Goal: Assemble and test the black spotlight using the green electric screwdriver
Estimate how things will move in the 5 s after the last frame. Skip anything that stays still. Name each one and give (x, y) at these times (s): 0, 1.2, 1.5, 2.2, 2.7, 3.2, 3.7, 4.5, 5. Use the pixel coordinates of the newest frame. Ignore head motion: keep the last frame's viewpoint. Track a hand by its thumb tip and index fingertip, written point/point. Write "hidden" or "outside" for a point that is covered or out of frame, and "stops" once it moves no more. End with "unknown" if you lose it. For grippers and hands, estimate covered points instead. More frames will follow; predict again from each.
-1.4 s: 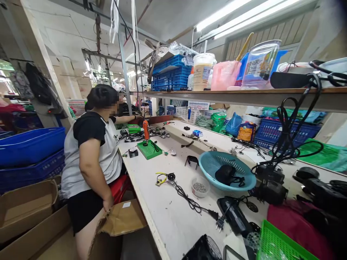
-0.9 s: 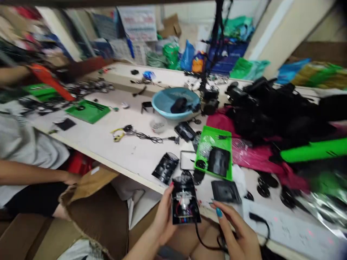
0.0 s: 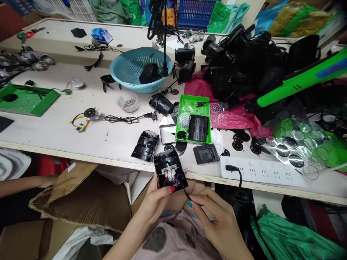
black spotlight body with cord: (170, 172) (170, 174) (171, 172) (172, 169) (169, 164) (171, 169) (176, 172) (172, 177) (177, 187)
black curved housing cover: (198, 129) (198, 129) (198, 129) (198, 129) (198, 129) (195, 126) (177, 170) (174, 175) (177, 185)
left hand: (174, 186)/(170, 164) (176, 187)/(166, 163) (178, 184)/(163, 158) (183, 177)/(172, 163) (178, 174)/(172, 162) (169, 179)/(170, 161) (157, 162)/(173, 158) (179, 176)/(172, 159) (187, 193)/(178, 170)
right hand: (195, 203)/(188, 202) (193, 194)/(184, 191) (195, 192)/(186, 188) (191, 196)/(181, 187) (205, 145)/(204, 126) (198, 142)/(199, 112) (185, 193)/(172, 152) (181, 201)/(166, 160) (175, 174)/(173, 165)

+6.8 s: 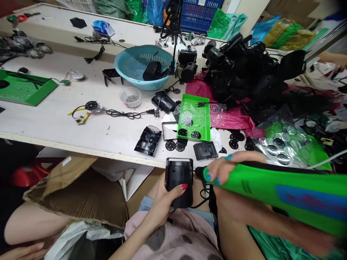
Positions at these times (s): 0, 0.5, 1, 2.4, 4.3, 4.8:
black spotlight body with cord: (179, 183) (181, 184) (173, 172) (181, 170) (164, 185) (161, 181)
black curved housing cover: (180, 183) (181, 183) (174, 172) (181, 169) (164, 186) (161, 181)
left hand: (183, 184)/(180, 172) (187, 185)/(183, 173) (177, 173)/(173, 165) (189, 170)/(179, 158) (156, 164)/(171, 173) (153, 160)/(172, 165)
right hand: (257, 188)/(233, 169) (242, 196)/(220, 183) (278, 207)/(254, 202) (261, 217)/(224, 208) unknown

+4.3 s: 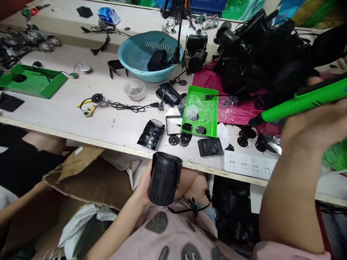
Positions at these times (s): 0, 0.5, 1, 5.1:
green electric screwdriver: hidden (267, 188) (242, 207) outside
left hand: (158, 158)/(172, 168) (154, 154)/(174, 160) (155, 156)/(174, 162) unknown

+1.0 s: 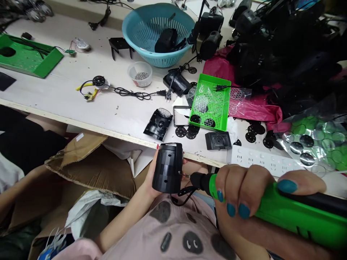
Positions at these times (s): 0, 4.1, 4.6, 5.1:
green electric screwdriver: (285, 206) outside stops
right hand: (281, 224)/(244, 207) (337, 191)/(331, 176) (227, 168)/(228, 169) (230, 168)/(231, 169)

